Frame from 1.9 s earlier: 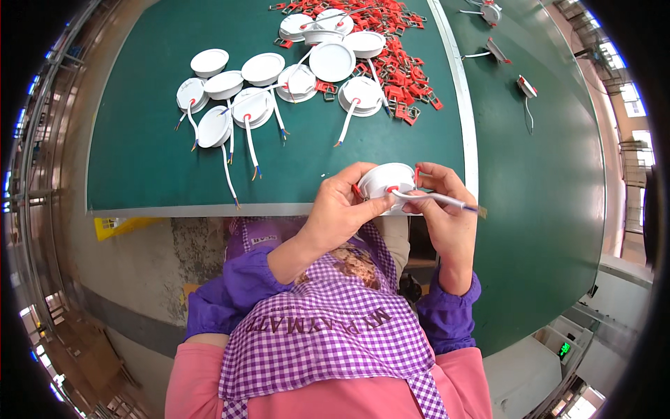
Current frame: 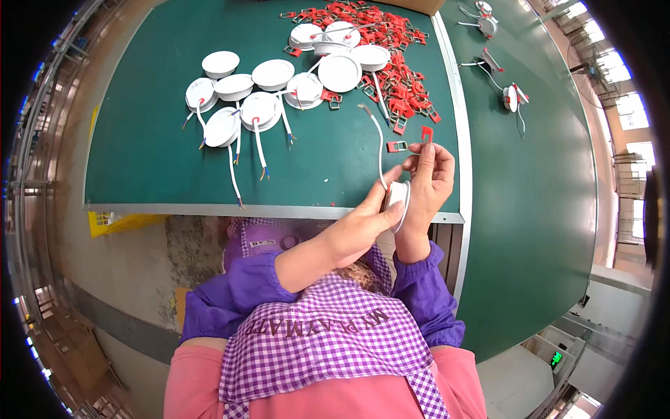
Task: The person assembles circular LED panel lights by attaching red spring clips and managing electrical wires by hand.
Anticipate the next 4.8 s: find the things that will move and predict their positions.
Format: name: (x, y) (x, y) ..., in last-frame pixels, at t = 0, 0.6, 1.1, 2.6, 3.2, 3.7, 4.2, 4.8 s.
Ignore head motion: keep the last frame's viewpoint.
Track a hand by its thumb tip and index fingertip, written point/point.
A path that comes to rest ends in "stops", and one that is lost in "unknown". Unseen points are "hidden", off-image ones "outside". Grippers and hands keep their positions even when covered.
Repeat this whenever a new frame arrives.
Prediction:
white round LED light with wire: (398, 204) (361, 174) (352, 159) (351, 163) (351, 161) (352, 164) (349, 182) (345, 177)
red spring clip: (427, 136) (404, 152) (382, 157) (383, 168) (381, 164) (378, 167) (375, 187) hidden
left hand: (396, 193)/(404, 173) (364, 174)/(359, 157) (356, 162)/(346, 144) (354, 175)/(348, 153) (356, 167)/(346, 147) (359, 172)/(351, 154) (353, 191)/(348, 170) (345, 178)/(347, 158)
right hand: (429, 147)/(423, 148) (416, 159)/(412, 154) (379, 179)/(386, 170) (381, 185)/(383, 184) (387, 182)/(390, 171) (378, 179)/(381, 170) (373, 196)/(381, 185) (409, 157)/(408, 151)

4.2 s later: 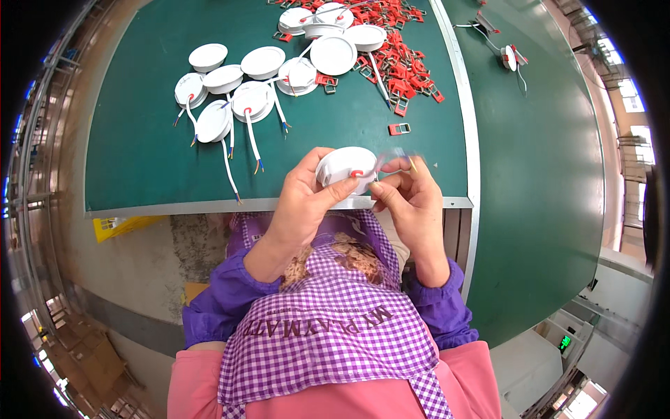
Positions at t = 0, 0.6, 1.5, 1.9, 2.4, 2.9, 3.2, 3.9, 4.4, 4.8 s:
white round LED light with wire: (348, 172) (329, 178) (345, 167) (346, 170) (371, 172) (524, 93) stops
white round LED light with wire: (333, 54) (333, 54) (333, 54) (333, 54) (333, 54) (340, 52) (339, 59) (346, 121) (353, 133) (358, 137)
red spring clip: (399, 129) (403, 132) (376, 152) (376, 154) (400, 156) (534, 103) stops
red spring clip: (401, 107) (401, 107) (401, 107) (401, 107) (401, 107) (401, 107) (403, 111) (397, 127) (382, 135) (387, 134)
left hand: (353, 181)/(347, 158) (344, 167)/(346, 145) (373, 173)/(368, 152) (375, 173)/(370, 152) (390, 187)/(389, 165) (356, 76)/(347, 34) (345, 75)/(337, 37) (345, 121)/(343, 108) (367, 141)/(353, 122) (371, 148)/(361, 131)
right hand: (375, 183)/(384, 172) (412, 140)/(411, 134) (392, 171)/(392, 161) (394, 172)/(393, 163) (401, 176)/(407, 149) (467, 115)/(463, 102) (417, 120)/(410, 111) (401, 130)/(403, 133) (383, 149)/(387, 145) (386, 149)/(389, 147)

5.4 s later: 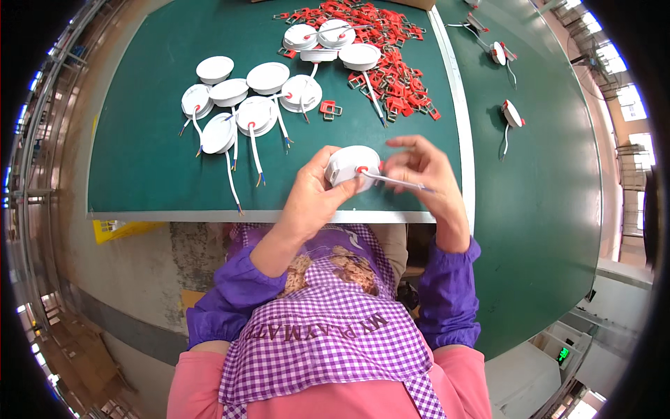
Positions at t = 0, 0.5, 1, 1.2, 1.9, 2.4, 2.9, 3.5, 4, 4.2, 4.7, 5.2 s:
white round LED light with wire: (354, 169) (342, 179) (344, 174) (340, 174) (349, 184) (497, 145) (493, 129) stops
white round LED light with wire: (319, 54) (319, 54) (319, 54) (319, 54) (319, 54) (319, 54) (317, 52) (302, 150) (318, 162) (321, 164) (325, 161) (332, 167)
red spring clip: hidden (400, 114) (367, 160) (355, 165) (366, 173) (513, 149) (508, 131) stops
red spring clip: (331, 110) (331, 110) (331, 110) (331, 110) (331, 110) (334, 113) (339, 117) (337, 125) (356, 156) (360, 157) (353, 161) (355, 164)
left hand: (363, 180)/(356, 161) (339, 177)/(341, 157) (361, 184)/(354, 164) (362, 185)/(354, 165) (379, 201)/(376, 180) (352, 103)/(348, 76) (321, 63)/(308, 48) (305, 157)/(297, 146) (316, 165)/(316, 158) (318, 166)/(318, 159) (336, 171)/(327, 154) (344, 180)/(336, 161)
right hand: (386, 161)/(392, 145) (398, 121)/(404, 121) (383, 171)/(391, 167) (379, 183)/(382, 174) (388, 187)/(396, 167) (500, 150)/(507, 142) (350, 120)/(348, 113) (355, 133)/(357, 129) (377, 148)/(376, 146) (379, 157)/(378, 153) (371, 169)/(372, 165) (365, 173)/(367, 175)

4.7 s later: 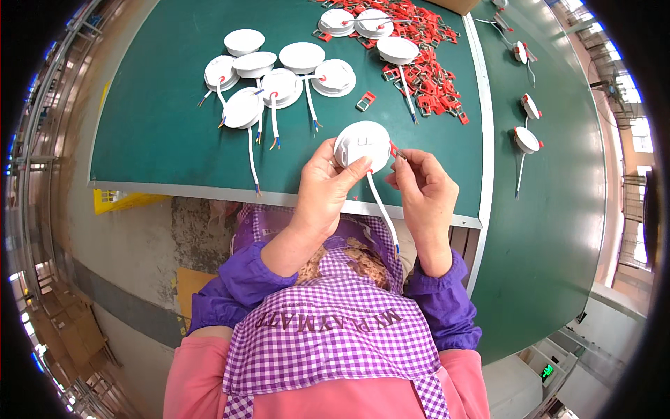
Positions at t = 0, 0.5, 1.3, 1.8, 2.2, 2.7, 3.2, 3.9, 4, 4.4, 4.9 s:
white round LED light with wire: (362, 147) (368, 154) (348, 139) (341, 162) (343, 157) (356, 157) (387, 175) (531, 148) (543, 154) stops
white round LED light with wire: (333, 78) (333, 78) (333, 78) (333, 78) (333, 78) (333, 78) (333, 78) (333, 78) (337, 74) (365, 134) (365, 135)
red spring clip: (365, 102) (365, 102) (365, 102) (368, 123) (370, 143) (380, 148) (412, 162) (536, 152) hidden hidden hidden
left hand: (367, 159)/(357, 140) (374, 169)/(367, 149) (363, 167)/(348, 131) (353, 175)/(349, 153) (361, 164)/(355, 151) (365, 171)/(367, 149) (387, 191)/(394, 169) (342, 89)/(355, 54) (333, 88)/(347, 57) (365, 151)/(366, 111) (376, 145)/(359, 118)
right hand: (401, 162)/(402, 158) (394, 166)/(396, 167) (377, 157)/(370, 155) (375, 115)/(377, 110) (388, 155)/(387, 144) (387, 170)/(387, 161) (407, 184)/(413, 153) (526, 146)/(530, 139) (496, 127)/(498, 122) (452, 130)/(458, 133) (449, 156)/(455, 158)

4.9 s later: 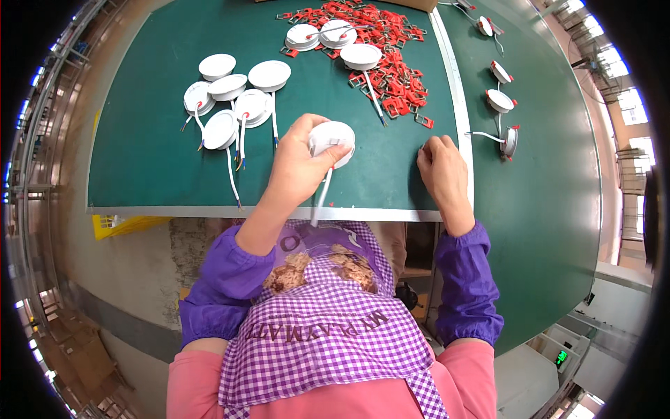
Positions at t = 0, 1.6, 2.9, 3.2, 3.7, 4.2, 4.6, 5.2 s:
white round LED light with wire: (332, 144) (357, 165) (358, 163) (360, 160) (364, 153) (369, 152) (369, 150) (383, 154)
red spring clip: hidden (387, 158) (330, 167) (332, 166) (335, 161) (339, 159) (341, 159) (353, 160)
red spring clip: (424, 120) (424, 120) (388, 157) (388, 155) (393, 156) (398, 147) (395, 151) (410, 152)
left hand: (346, 151)/(328, 128) (369, 170)/(363, 150) (360, 167)/(348, 150) (365, 168)/(353, 149) (370, 164)/(357, 142) (374, 166)/(361, 140) (374, 162)/(364, 137) (385, 171)/(378, 144)
right hand: (425, 153)/(432, 154) (385, 170)/(392, 158) (396, 171)/(398, 166) (389, 171)/(394, 167) (392, 169)/(395, 161) (402, 162)/(401, 156) (395, 166)/(395, 160) (402, 171)/(404, 163)

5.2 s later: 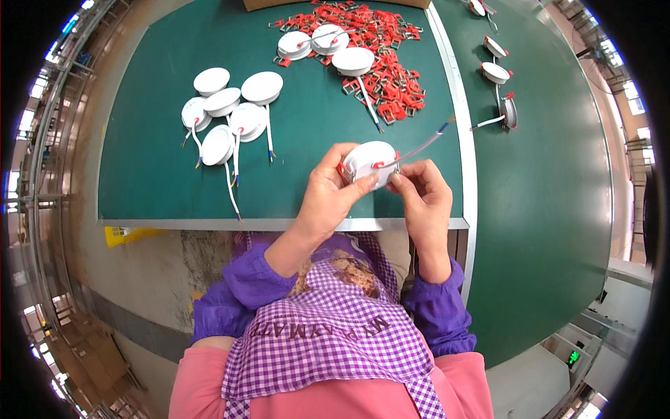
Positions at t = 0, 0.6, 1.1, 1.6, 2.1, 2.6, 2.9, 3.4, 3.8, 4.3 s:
white round LED light with wire: (371, 164) (471, 155) (556, 175) stops
white round LED light with wire: (353, 61) (353, 61) (353, 61) (353, 61) (353, 61) (364, 141) (358, 145) (368, 189) (363, 203) (365, 203)
white round LED light with wire: (294, 45) (294, 45) (294, 45) (302, 74) (312, 111) (322, 117) stops
white round LED light with wire: (330, 40) (330, 40) (330, 40) (335, 54) (372, 106) (365, 109) stops
pile of red spring clips: (385, 67) (385, 67) (385, 67) (383, 57) (403, 104) (404, 112) stops
red spring clip: (343, 171) (447, 142) hidden hidden hidden hidden hidden hidden hidden hidden
red spring clip: hidden hidden hidden hidden hidden (445, 151) (447, 151) (430, 173) (382, 193) (385, 194)
left hand: (376, 181)/(368, 153) (438, 165)/(434, 125) outside (362, 42)/(350, 30) (382, 80)/(373, 61) (354, 162)/(372, 135) (351, 167)/(357, 139) (364, 203)/(363, 186) (368, 213)/(365, 196) (369, 222)/(368, 198)
right hand: (394, 178)/(397, 170) (493, 175)/(498, 160) (477, 152)/(485, 140) (372, 104)/(382, 75) (412, 160)/(420, 139) (458, 164)/(458, 157) (449, 163)/(448, 157) (436, 176)/(439, 173) (396, 208)/(396, 199) (394, 218)/(392, 207)

